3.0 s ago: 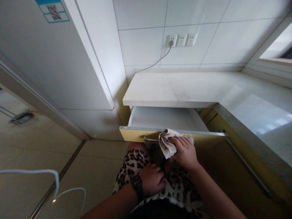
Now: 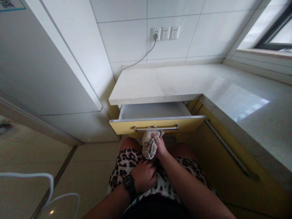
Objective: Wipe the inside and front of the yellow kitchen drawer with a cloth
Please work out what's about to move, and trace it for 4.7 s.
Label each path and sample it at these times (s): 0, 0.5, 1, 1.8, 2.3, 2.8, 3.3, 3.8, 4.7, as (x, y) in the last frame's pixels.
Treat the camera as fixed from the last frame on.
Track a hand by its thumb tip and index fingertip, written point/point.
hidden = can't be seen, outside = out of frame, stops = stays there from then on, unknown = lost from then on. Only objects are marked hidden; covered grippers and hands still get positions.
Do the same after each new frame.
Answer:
patterned white cloth: (150, 144) (179, 141) (203, 124) (163, 124) (119, 127) (134, 133) (168, 133) (177, 135) (167, 134)
right hand: (152, 135)/(153, 133) (182, 133)/(184, 130) (206, 121)/(214, 117) (161, 132)/(160, 122) (117, 135)/(114, 130) (129, 139)/(128, 136) (168, 136)/(168, 130) (179, 130)/(183, 129) (170, 129)/(172, 127)

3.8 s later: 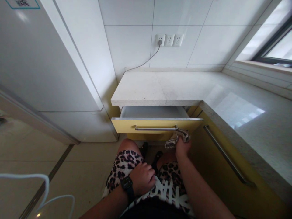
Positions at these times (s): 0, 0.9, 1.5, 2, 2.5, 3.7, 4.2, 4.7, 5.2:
patterned white cloth: (177, 139) (167, 138) (153, 140) (154, 139) hidden hidden (177, 125) (167, 124) (155, 124)
right hand: (179, 135)/(182, 133) (169, 133)/(172, 131) (158, 133)/(157, 131) (159, 131)/(157, 131) unknown

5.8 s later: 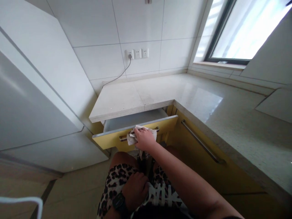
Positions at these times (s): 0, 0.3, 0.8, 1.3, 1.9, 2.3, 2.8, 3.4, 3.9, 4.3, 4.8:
patterned white cloth: (138, 135) (140, 143) (147, 145) (187, 118) (165, 116) (170, 129) (175, 141) (170, 117) (170, 118) (171, 120) (171, 121)
yellow kitchen drawer: (137, 127) (138, 131) (137, 133) (135, 134) (136, 143) (136, 145) (136, 147) (137, 146) (134, 147) (134, 147) (137, 145)
left hand: (147, 185)/(149, 185) (140, 175)/(145, 173) (135, 155)/(138, 147) (138, 156)/(141, 149) (141, 167)/(142, 167) (142, 170)/(142, 173) (141, 176)/(142, 178) stops
right hand: (137, 144)/(135, 132) (139, 151)/(137, 139) (147, 148)/(145, 139) (186, 110)/(185, 105) (169, 119)/(163, 114) (170, 131)/(165, 126) (177, 144)/(172, 140) (167, 112)/(168, 109) unknown

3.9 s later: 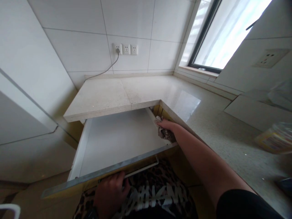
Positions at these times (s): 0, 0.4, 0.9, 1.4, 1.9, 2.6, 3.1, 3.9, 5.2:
patterned white cloth: (156, 117) (156, 119) (157, 120) (151, 144) (117, 162) (169, 137) (135, 153) (156, 142) (147, 149)
yellow kitchen drawer: (118, 148) (118, 148) (121, 145) (119, 143) (120, 142) (121, 145) (120, 145) (119, 144) (120, 143)
left hand: (124, 179)/(124, 180) (123, 180)/(124, 180) (123, 180)/(124, 179) (124, 179)/(124, 179) (122, 182)/(120, 185) (124, 179)/(125, 176) stops

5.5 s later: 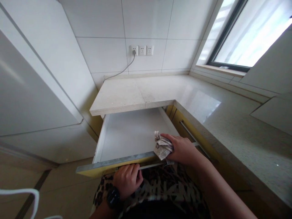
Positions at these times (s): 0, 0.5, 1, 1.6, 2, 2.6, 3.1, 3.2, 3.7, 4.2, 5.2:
patterned white cloth: (163, 147) (137, 159) (171, 144) (160, 148) (139, 156) (174, 144) (164, 146) (152, 151) (152, 153) (177, 142) (151, 156)
left hand: (138, 171)/(139, 169) (137, 174)/(135, 174) (138, 171)/(139, 169) (138, 171)/(139, 169) (136, 173)/(136, 173) (138, 170)/(139, 169) stops
right hand: (165, 154)/(161, 136) (139, 167)/(135, 143) (172, 149)/(168, 133) (162, 153)/(160, 135) (141, 163)/(140, 141) (175, 148)/(173, 132) (165, 151)/(164, 134) (153, 157)/(153, 138) (153, 159)/(154, 139) (178, 147)/(179, 132) (150, 161)/(151, 139)

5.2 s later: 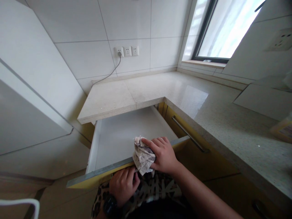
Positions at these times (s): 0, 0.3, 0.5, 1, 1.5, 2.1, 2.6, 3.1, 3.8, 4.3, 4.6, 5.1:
patterned white cloth: (143, 156) (146, 156) (161, 146) (171, 139) (171, 139) (171, 138) (171, 139) (171, 139) (171, 138) (144, 152) (140, 158) (140, 158)
right hand: (143, 162)/(143, 140) (147, 161)/(146, 139) (162, 151)/(159, 133) (172, 142)/(171, 128) (172, 142)/(172, 128) (172, 143)/(172, 128) (172, 143)/(172, 128) (172, 143)/(172, 128) (172, 143)/(171, 128) (144, 159)/(145, 138) (140, 165)/(140, 140) (140, 165)/(140, 140)

